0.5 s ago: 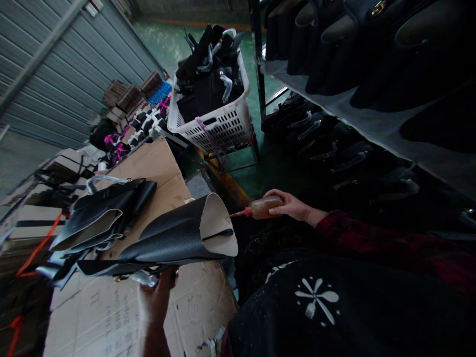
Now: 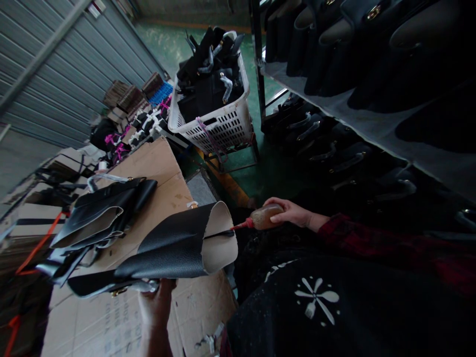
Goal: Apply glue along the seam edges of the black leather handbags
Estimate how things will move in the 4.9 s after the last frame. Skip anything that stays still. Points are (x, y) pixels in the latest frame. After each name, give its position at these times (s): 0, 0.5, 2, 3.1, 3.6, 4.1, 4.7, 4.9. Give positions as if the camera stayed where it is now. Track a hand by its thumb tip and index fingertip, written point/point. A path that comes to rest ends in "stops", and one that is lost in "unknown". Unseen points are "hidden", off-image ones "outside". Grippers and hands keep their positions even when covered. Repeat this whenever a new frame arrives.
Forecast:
black leather handbag with gold clasp: (171, 249) (171, 250) (175, 246) hidden (215, 291) (215, 291) (175, 280) (172, 243)
left hand: (174, 269)/(166, 284) (172, 271)/(165, 282) (175, 274)/(173, 279) unknown
right hand: (271, 221)/(266, 208) (277, 228)/(271, 213) (274, 229)/(270, 214) (277, 224)/(271, 209) (277, 214)/(265, 209) (272, 211)/(261, 209) (275, 207)/(265, 198) (272, 208)/(267, 198)

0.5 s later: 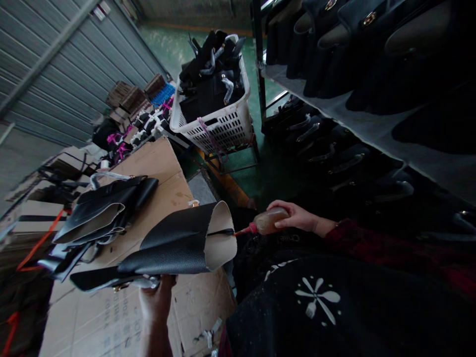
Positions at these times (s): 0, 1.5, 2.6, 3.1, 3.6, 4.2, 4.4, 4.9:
black leather handbag with gold clasp: (171, 247) (175, 243) hidden (213, 288) (213, 288) (175, 275) (172, 240) (182, 240)
glue bottle with red nozzle: (268, 221) (267, 221) (269, 217) (270, 217) (262, 216) (266, 208) (262, 206) (254, 197)
right hand: (276, 226)/(269, 212) (272, 227)/(269, 213) (275, 223)/(269, 208) (276, 212)/(264, 208) (270, 210)/(260, 208) (274, 206)/(264, 197) (270, 206)/(265, 197) (258, 203)/(258, 188)

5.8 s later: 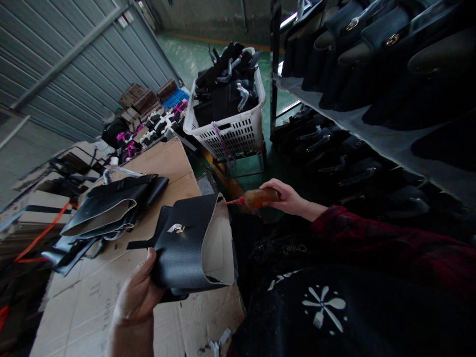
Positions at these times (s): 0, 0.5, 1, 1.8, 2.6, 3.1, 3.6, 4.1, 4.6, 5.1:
glue bottle with red nozzle: (259, 198) (262, 201) (262, 196) (258, 196) (257, 200) (256, 198) (259, 206) (259, 200) (260, 206) (264, 217)
left hand: (158, 252)/(164, 241) (160, 251)/(169, 239) (162, 252)/(167, 238) (165, 252)/(170, 241) (165, 257)/(169, 243) (166, 257)/(171, 245) (165, 258)/(172, 244) (167, 258)/(173, 245) (166, 257)/(171, 246) (167, 258)/(169, 249)
right hand: (263, 203)/(260, 191) (267, 206)/(265, 192) (265, 203)/(264, 189) (261, 201)/(261, 188) (262, 205)/(260, 192) (261, 203)/(260, 189) (263, 210)/(261, 196) (264, 204)/(262, 191) (264, 210)/(262, 197) (270, 220)/(265, 208)

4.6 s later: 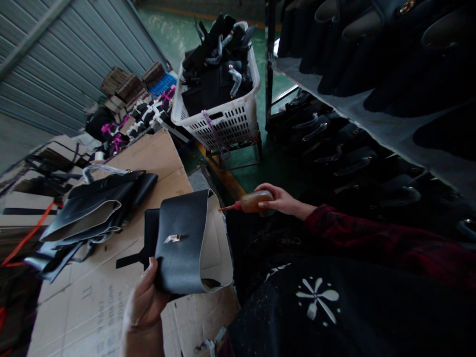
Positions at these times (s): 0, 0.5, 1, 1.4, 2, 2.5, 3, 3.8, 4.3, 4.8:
black leather handbag with gold clasp: (187, 243) (187, 242) (189, 243) (190, 243) (192, 241) (194, 243) (192, 247) (193, 243) (191, 243) (175, 259)
glue bottle with red nozzle: (254, 202) (258, 214) (261, 208) (258, 210) (263, 222) (265, 222) (274, 247) (274, 227) (272, 251) (280, 220)
left hand: (156, 260)/(163, 247) (157, 261)/(161, 251) (162, 262)/(166, 247) (164, 260)/(171, 249) (164, 257)/(174, 247) (166, 254)/(175, 251) (166, 254)/(176, 253) (167, 250)/(177, 249) (166, 250)/(174, 244) (121, 249)/(136, 233)
right hand: (258, 206)/(256, 192) (265, 218)/(259, 204) (266, 212)/(263, 199) (262, 214)/(259, 200) (269, 225)/(264, 211) (270, 227)/(265, 211) (280, 250)/(271, 233) (278, 231)/(274, 215) (280, 256)/(269, 238) (290, 219)/(279, 207)

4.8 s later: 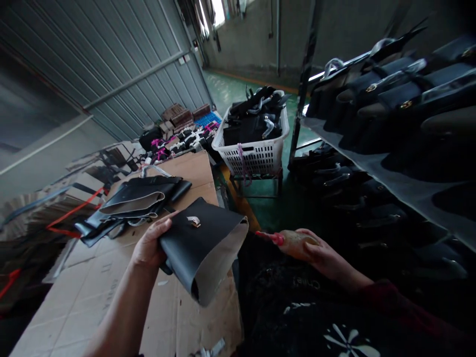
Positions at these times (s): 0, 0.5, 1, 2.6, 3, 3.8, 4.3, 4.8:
black leather handbag with gold clasp: (202, 244) (191, 248) (195, 261) (176, 250) stops
glue bottle with red nozzle: (295, 244) (301, 244) (296, 246) (264, 241) (265, 237) (264, 237) (267, 248) (266, 247)
left hand: (173, 220)/(180, 215) (161, 254)/(163, 236) (187, 234)/(188, 227) (183, 293)/(181, 295) (184, 293)/(182, 298) (184, 292)/(185, 290) stops
right hand: (306, 244)/(295, 233) (310, 243)/(301, 234) (308, 245)/(297, 235) (269, 247)/(265, 233) (270, 244)/(267, 229) (268, 242)/(267, 228) (272, 251)/(268, 239) (272, 251)/(268, 238)

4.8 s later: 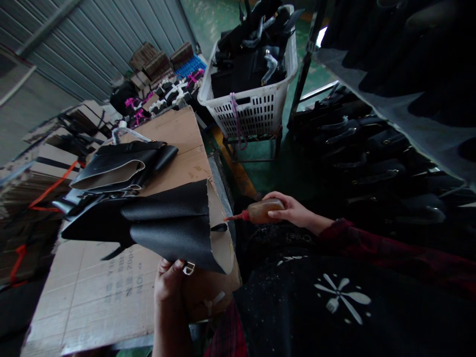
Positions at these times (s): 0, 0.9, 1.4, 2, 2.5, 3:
glue bottle with red nozzle: (263, 211) (266, 212) (265, 217) (270, 222) (269, 221) (267, 212)
right hand: (268, 215)/(265, 203) (271, 217)/(267, 202) (272, 222)/(268, 206) (276, 227)/(269, 211) (275, 223)/(270, 209) (271, 218)/(269, 204)

